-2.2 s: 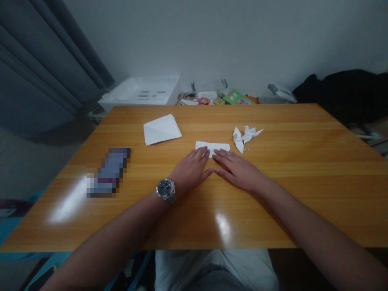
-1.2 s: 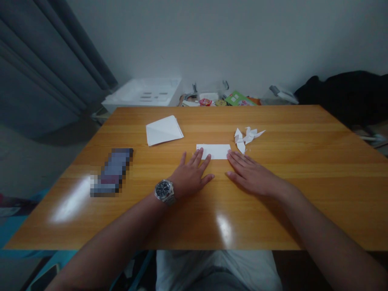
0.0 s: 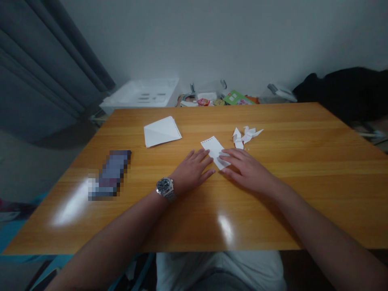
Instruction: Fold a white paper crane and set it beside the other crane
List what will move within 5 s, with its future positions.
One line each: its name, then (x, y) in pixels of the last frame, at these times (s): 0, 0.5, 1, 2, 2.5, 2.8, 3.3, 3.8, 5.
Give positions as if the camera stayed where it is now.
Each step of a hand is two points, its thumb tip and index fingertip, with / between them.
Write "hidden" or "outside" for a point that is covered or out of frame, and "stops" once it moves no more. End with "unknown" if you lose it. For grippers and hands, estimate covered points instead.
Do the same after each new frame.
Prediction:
folded white notebook paper: (216, 152) (216, 157) (215, 157) (219, 161) (219, 162) stops
left hand: (215, 172)/(213, 161) (214, 175)/(212, 162) (216, 181)/(212, 165) (213, 164)/(212, 153) (214, 166)/(211, 155) (214, 166)/(212, 157) (213, 163)/(215, 153) (214, 159)/(213, 152) (214, 159)/(215, 153)
right hand: (224, 170)/(218, 159) (224, 173)/(216, 164) (224, 171)/(217, 168) (225, 159)/(224, 160) (225, 160)/(223, 159) (225, 161)/(222, 151) (226, 159)/(226, 159) (226, 158)/(225, 157) (224, 160)/(221, 158)

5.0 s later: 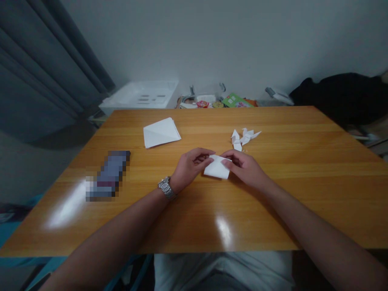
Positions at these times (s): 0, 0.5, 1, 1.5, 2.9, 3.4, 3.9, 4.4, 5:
left hand: (213, 160)/(214, 154) (216, 161)/(216, 157) (216, 163)/(215, 162) (216, 161)/(215, 158) (216, 160)/(215, 157) (213, 156)/(214, 157) (213, 155)/(215, 155) (211, 154)/(210, 158) (213, 157)/(212, 161)
right hand: (223, 162)/(220, 160) (222, 163)/(220, 165) (220, 166)/(218, 169) (222, 164)/(222, 170) (227, 156)/(228, 162) (227, 155)/(227, 161) (227, 155)/(227, 161) (226, 156)/(226, 162) (225, 159)/(221, 161)

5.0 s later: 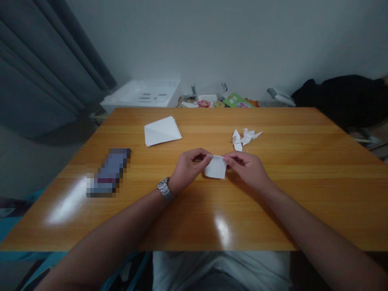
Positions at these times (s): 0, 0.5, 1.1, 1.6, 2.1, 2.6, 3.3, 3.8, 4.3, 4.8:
folded white notebook paper: (216, 167) (213, 168) (214, 174) (217, 168) (219, 165) (220, 162) (222, 172) (219, 172) (217, 164) (219, 164)
left hand: (213, 157)/(212, 160) (212, 154)/(212, 157) (215, 161)/(215, 163) (214, 158)/(213, 162) (214, 161)/(214, 162) (213, 160)/(213, 164) (214, 167)/(213, 173) (214, 164)/(213, 167) (208, 160)/(208, 157) (215, 172)/(217, 160)
right hand: (225, 159)/(221, 160) (223, 160)/(221, 162) (221, 164)/(218, 167) (224, 160)/(221, 162) (226, 159)/(222, 160) (228, 156)/(224, 158) (223, 161)/(220, 166) (221, 160)/(218, 164) (224, 158)/(219, 156) (223, 158)/(219, 155)

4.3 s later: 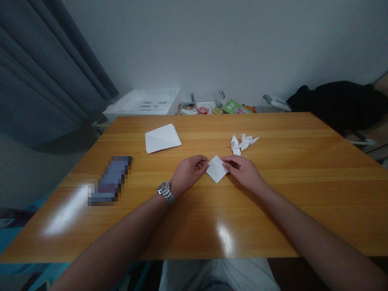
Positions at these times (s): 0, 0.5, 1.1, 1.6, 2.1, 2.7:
left hand: (208, 165)/(208, 163) (215, 177)/(217, 166) (215, 175)/(214, 162) (215, 175)/(212, 161) (212, 173)/(209, 159) (210, 172)/(210, 160)
right hand: (224, 163)/(219, 161) (223, 163)/(218, 160) (219, 169)/(215, 160) (217, 174)/(213, 160) (217, 176)/(213, 159) (221, 175)/(217, 159)

